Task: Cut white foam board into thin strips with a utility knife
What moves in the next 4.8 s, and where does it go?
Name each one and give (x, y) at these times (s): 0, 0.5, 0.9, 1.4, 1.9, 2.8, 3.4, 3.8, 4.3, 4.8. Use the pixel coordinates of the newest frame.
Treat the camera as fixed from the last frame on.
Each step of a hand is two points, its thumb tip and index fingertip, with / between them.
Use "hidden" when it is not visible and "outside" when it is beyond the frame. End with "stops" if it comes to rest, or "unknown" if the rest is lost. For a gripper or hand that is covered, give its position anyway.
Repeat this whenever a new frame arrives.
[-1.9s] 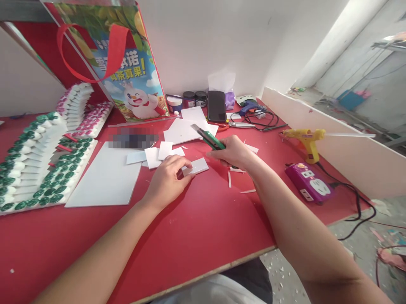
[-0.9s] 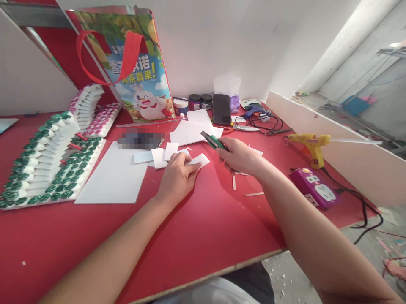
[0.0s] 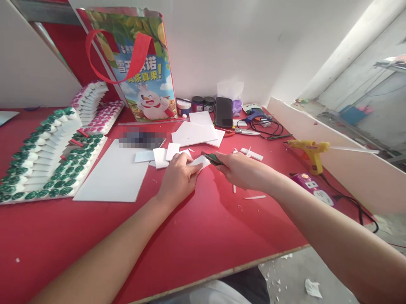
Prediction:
green utility knife: (215, 160) (214, 160) (217, 164) (222, 171) (242, 138) (219, 146) (216, 144) (215, 143) (214, 145) (213, 153)
small white foam rectangle: (199, 163) (199, 164) (199, 163) (199, 164) (206, 164) (199, 151) (199, 160) (199, 162) (201, 168) (207, 173)
small white foam rectangle: hidden hidden hidden hidden hidden (198, 155) (198, 165) (198, 167) (201, 172) (205, 176)
left hand: (201, 168)/(203, 170) (201, 167)/(203, 171) (202, 168)/(204, 169) (200, 167)/(206, 166) (200, 169)/(208, 153) (191, 152)/(192, 155) (195, 161)/(200, 159) (195, 161)/(202, 158) (199, 163)/(201, 161) (202, 162)/(205, 157)
right hand: (222, 167)/(218, 169) (225, 171)/(222, 177) (229, 174)/(225, 178) (235, 184)/(228, 180) (237, 151)/(246, 157) (206, 158)/(217, 161) (205, 159)/(215, 164) (205, 160)/(216, 165) (204, 161)/(215, 164) (209, 162)/(216, 169)

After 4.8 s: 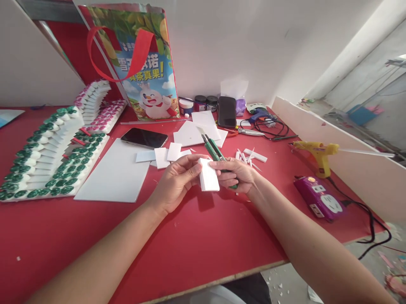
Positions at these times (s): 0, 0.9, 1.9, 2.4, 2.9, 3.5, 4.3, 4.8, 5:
green utility knife: (216, 155) (216, 155) (222, 151) (226, 155) (219, 161) (225, 167) (217, 168) stops
left hand: (204, 164)/(207, 158) (210, 191)/(209, 187) (208, 186)/(206, 170) (209, 185)/(206, 174) (210, 185)/(204, 176) (210, 185)/(205, 178) (210, 182)/(206, 176) stops
right hand: (211, 163)/(218, 171) (209, 171)/(221, 174) (221, 159)/(226, 167) (234, 165)/(227, 161) (221, 173)/(225, 176) (232, 176)/(225, 174) (229, 180)/(220, 178) (229, 180)/(226, 185) (233, 183)/(225, 185)

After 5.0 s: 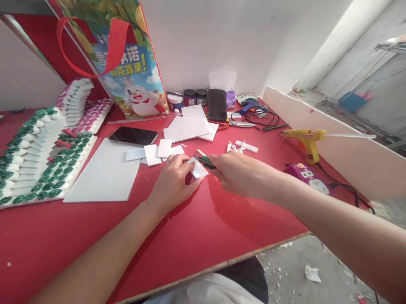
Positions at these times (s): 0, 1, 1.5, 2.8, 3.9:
green utility knife: (207, 161) (219, 178) (225, 186) (240, 140) (209, 145)
small white foam rectangle: (198, 168) (197, 169) (197, 168) (167, 143) (188, 149)
left hand: (201, 175)/(197, 171) (202, 175)/(197, 171) (201, 175)/(197, 170) (173, 150)/(159, 133) (184, 154)/(173, 133)
right hand: (223, 174)/(216, 176) (238, 194)/(226, 187) (248, 206)/(230, 189) (233, 151)/(238, 158) (193, 148)/(200, 153)

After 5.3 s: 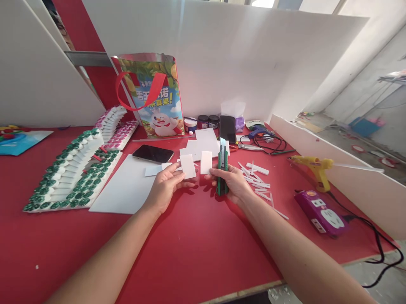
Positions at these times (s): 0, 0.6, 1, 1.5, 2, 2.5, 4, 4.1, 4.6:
green utility knife: (223, 166) (224, 166) (218, 169) (220, 166) (231, 147) (277, 147) (252, 169) (261, 168) (228, 158)
small white foam rectangle: (206, 162) (207, 162) (202, 163) (191, 174) (183, 169) (177, 166) (186, 174) (184, 173) (186, 176)
long white foam board: (200, 149) (200, 149) (200, 149) (200, 149) (206, 149) (236, 145) (214, 163) (219, 163) (239, 197)
left hand: (190, 172)/(192, 162) (183, 169)/(182, 160) (184, 164)/(186, 159) (186, 166)/(192, 165) (181, 162)/(187, 163) (172, 160)/(176, 159) (191, 171)/(187, 167) (187, 170)/(183, 166) (186, 172)/(190, 170)
right hand: (211, 170)/(214, 168) (213, 169)/(217, 168) (206, 171)/(212, 173) (209, 167)/(214, 171) (218, 153)/(227, 152) (256, 151)/(266, 149) (239, 169)/(243, 172) (247, 166)/(254, 172) (221, 178)/(220, 175)

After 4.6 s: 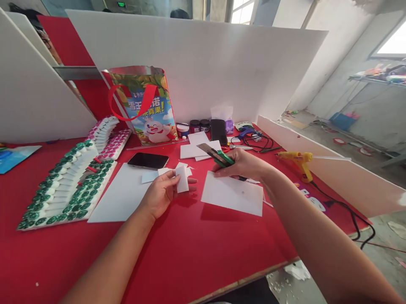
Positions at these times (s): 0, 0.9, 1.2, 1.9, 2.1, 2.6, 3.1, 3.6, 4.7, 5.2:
green utility knife: (219, 158) (202, 171) (209, 154) (197, 184) (201, 183) (206, 182) (205, 184) (229, 156) (167, 173) (199, 155)
small white foam rectangle: (182, 178) (199, 194) (196, 188) (195, 196) (198, 192) (200, 191) (200, 193) (197, 181) (182, 219) (182, 207)
long white foam board: (233, 193) (224, 198) (220, 190) (215, 191) (215, 187) (216, 185) (216, 186) (213, 177) (205, 216) (204, 203)
left hand: (182, 175)/(185, 172) (202, 189)/(204, 186) (200, 184)/(201, 183) (198, 188)/(197, 184) (197, 185)/(197, 183) (196, 185)/(198, 187) (202, 188)/(197, 191) (200, 183)/(200, 184) (185, 215)/(181, 220) (186, 205)/(183, 209)
right hand: (215, 177)/(214, 175) (206, 185)/(203, 183) (207, 167)/(204, 165) (200, 202)/(191, 182) (203, 199)/(196, 182) (204, 197)/(198, 180) (204, 200)/(199, 183) (214, 166)/(217, 164) (162, 185)/(161, 184) (196, 170)/(198, 167)

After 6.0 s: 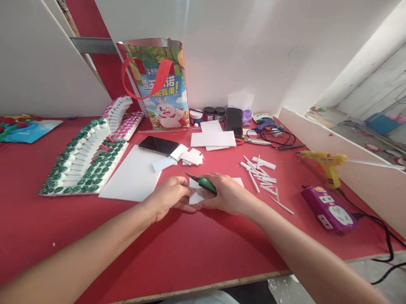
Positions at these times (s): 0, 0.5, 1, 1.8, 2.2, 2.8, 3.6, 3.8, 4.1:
small white foam square: (179, 152) (179, 152) (179, 152) (187, 150) (188, 151) (191, 146) (202, 156) (203, 156) (206, 158)
left hand: (198, 191)/(195, 190) (183, 191)/(170, 197) (163, 168)/(165, 162) (182, 157)/(181, 152) (181, 158)/(181, 153) (189, 157)/(186, 147) (205, 164)/(195, 159) (202, 166)/(193, 161) (199, 166)/(196, 160)

